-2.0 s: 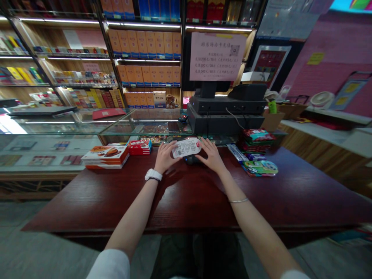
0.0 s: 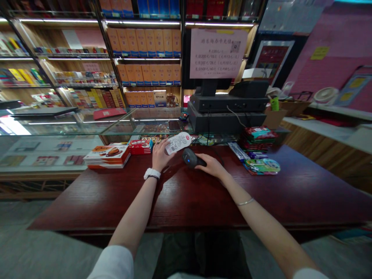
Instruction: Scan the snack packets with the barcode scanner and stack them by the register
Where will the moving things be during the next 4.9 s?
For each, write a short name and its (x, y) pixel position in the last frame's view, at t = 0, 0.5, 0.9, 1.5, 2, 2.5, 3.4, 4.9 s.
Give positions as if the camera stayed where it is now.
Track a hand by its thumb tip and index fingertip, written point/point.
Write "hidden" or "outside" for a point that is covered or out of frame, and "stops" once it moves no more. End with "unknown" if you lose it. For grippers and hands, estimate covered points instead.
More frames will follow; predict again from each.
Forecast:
green and yellow oval snack packet with white back: (178, 143) (177, 143) (178, 143) (178, 143) (178, 143) (178, 142) (186, 142) (197, 150)
black handheld barcode scanner: (195, 160) (200, 151) (202, 149) (201, 150) (200, 153) (199, 158) stops
left hand: (175, 152)/(171, 143) (174, 152)/(170, 143) (173, 153)/(170, 144) (173, 153)/(170, 143) (174, 153)/(170, 143) (174, 152)/(171, 143) (181, 153)/(178, 144) (188, 154)/(185, 147)
right hand: (195, 167)/(193, 154) (202, 158)/(201, 143) (205, 155)/(205, 141) (205, 156)/(203, 142) (200, 161)/(199, 145) (200, 165)/(197, 149) (202, 158)/(202, 143) (205, 151)/(207, 150)

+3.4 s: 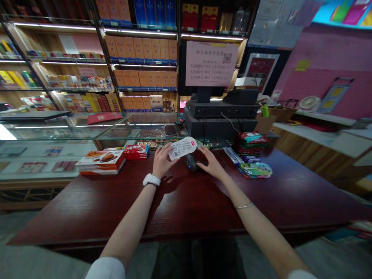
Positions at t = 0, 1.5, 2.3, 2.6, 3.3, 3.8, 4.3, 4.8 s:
green and yellow oval snack packet with white back: (182, 147) (192, 155) (192, 155) (193, 156) (214, 155) (249, 161) (254, 164) (247, 165)
left hand: (177, 158)/(174, 149) (184, 159)/(181, 152) (184, 162)/(179, 147) (185, 164)/(180, 149) (209, 163)/(206, 146) (252, 171)/(245, 153) (260, 171)/(251, 158) (255, 171)/(246, 160)
right hand: (198, 163)/(198, 148) (201, 156)/(203, 155) (200, 158)/(201, 147) (196, 164)/(201, 146) (224, 164)/(226, 150) (268, 171)/(269, 159) (275, 171)/(274, 162) (266, 171)/(266, 164)

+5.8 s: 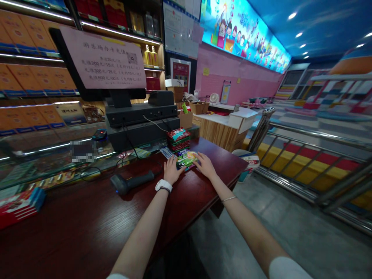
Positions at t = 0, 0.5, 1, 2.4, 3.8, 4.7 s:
white and orange Dove chocolate box: outside outside outside outside outside (86, 163)
left hand: (185, 165)/(178, 157) (181, 170)/(179, 158) (149, 183)/(149, 169) outside outside (66, 187)/(55, 183)
right hand: (194, 161)/(193, 154) (190, 164)/(187, 157) (156, 174)/(150, 164) outside outside (104, 174)/(104, 168)

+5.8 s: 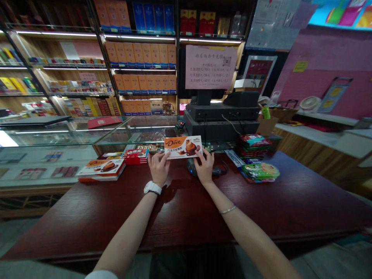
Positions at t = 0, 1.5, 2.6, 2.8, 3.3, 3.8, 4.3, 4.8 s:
white and orange Dove chocolate box: (183, 147) (182, 157) (182, 153) (183, 152) (182, 150) (183, 159) stops
left hand: (167, 160)/(170, 153) (170, 159)/(172, 155) (180, 159)/(170, 149) (182, 161)/(167, 151) (175, 159)/(173, 153) (177, 164)/(182, 158) (176, 161)/(176, 155) (174, 162)/(175, 157)
right hand: (197, 158)/(195, 152) (193, 159)/(189, 156) (188, 163)/(185, 160) (185, 164)/(182, 162) (188, 161)/(186, 151) stops

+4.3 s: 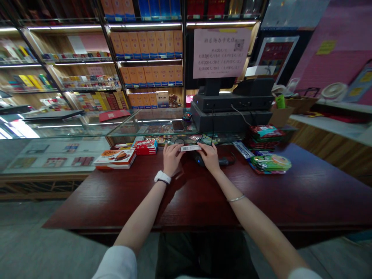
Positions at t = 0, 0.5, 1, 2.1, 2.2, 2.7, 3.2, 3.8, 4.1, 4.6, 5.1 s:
black handheld barcode scanner: (219, 162) (219, 162) (219, 162) (211, 166) (211, 162) (203, 147) (207, 152) (206, 153) (205, 153) (203, 152) (196, 167)
white and orange Dove chocolate box: (189, 148) (188, 148) (187, 147) (184, 146) stops
left hand: (184, 151)/(184, 146) (182, 152)/(182, 147) (181, 151)/(181, 147) (178, 150)/(177, 146) stops
right hand: (199, 148)/(196, 144) (198, 150)/(194, 145) (206, 158)/(204, 146) (217, 169)/(209, 157) (215, 168)/(210, 155) (204, 155)/(203, 143) (205, 160)/(208, 156) (205, 161)/(207, 156) (205, 161)/(207, 156) (207, 160)/(204, 150) (200, 172)/(193, 162)

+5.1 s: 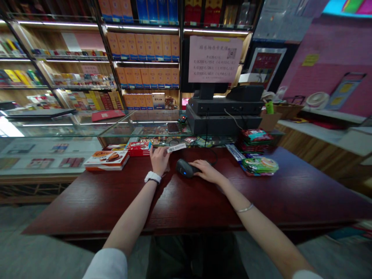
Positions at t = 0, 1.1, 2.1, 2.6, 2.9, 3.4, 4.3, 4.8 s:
black handheld barcode scanner: (189, 169) (168, 178) stops
white and orange Dove chocolate box: (176, 147) (189, 149) (220, 151) (225, 150) (218, 150) stops
left hand: (169, 151)/(169, 149) (179, 156)/(183, 153) (210, 157)/(209, 147) (221, 165)/(215, 158) (201, 161)/(195, 154) (197, 160)/(195, 153) (217, 162)/(216, 157) (217, 163)/(216, 159)
right hand: (193, 174)/(187, 164) (195, 161)/(196, 149) (226, 157)/(225, 151) (231, 156)/(229, 150) (221, 155)/(218, 151) (205, 160)/(205, 156) (224, 160)/(222, 156) (226, 160)/(224, 157)

